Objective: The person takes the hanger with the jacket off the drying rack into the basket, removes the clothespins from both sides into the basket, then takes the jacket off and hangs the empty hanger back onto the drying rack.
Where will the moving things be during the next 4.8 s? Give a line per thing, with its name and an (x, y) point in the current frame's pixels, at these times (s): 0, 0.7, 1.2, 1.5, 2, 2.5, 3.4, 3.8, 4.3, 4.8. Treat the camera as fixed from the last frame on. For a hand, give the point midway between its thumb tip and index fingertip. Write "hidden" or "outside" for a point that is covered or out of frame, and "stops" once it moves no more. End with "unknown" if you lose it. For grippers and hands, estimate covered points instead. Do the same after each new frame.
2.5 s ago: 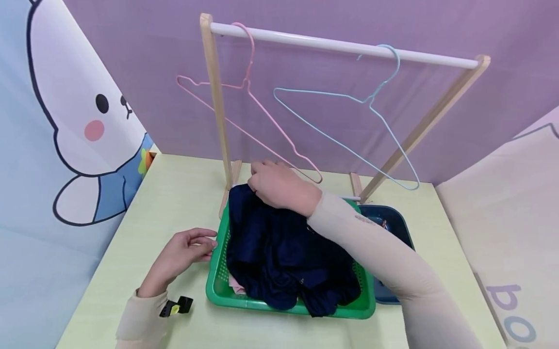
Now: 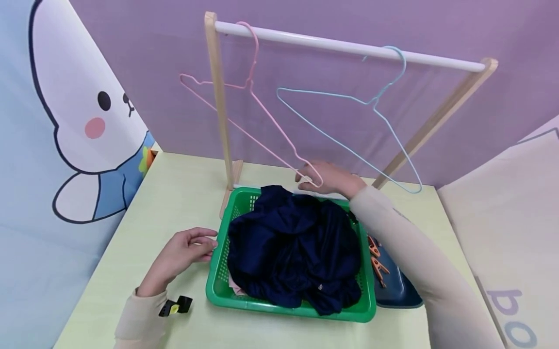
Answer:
right hand: (295, 187) (290, 183) (319, 210) (315, 248) (289, 286) (278, 272) (318, 197) (317, 193) (321, 214) unknown

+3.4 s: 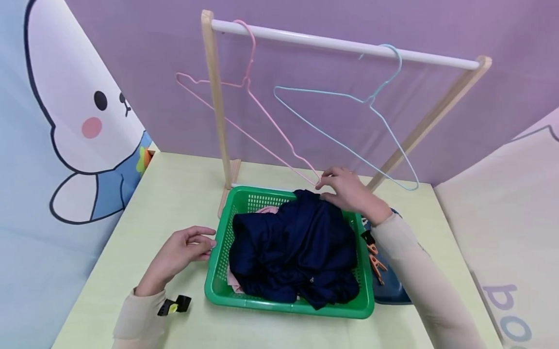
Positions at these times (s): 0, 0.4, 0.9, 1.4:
right hand: (316, 196) (315, 191) (319, 213) unknown

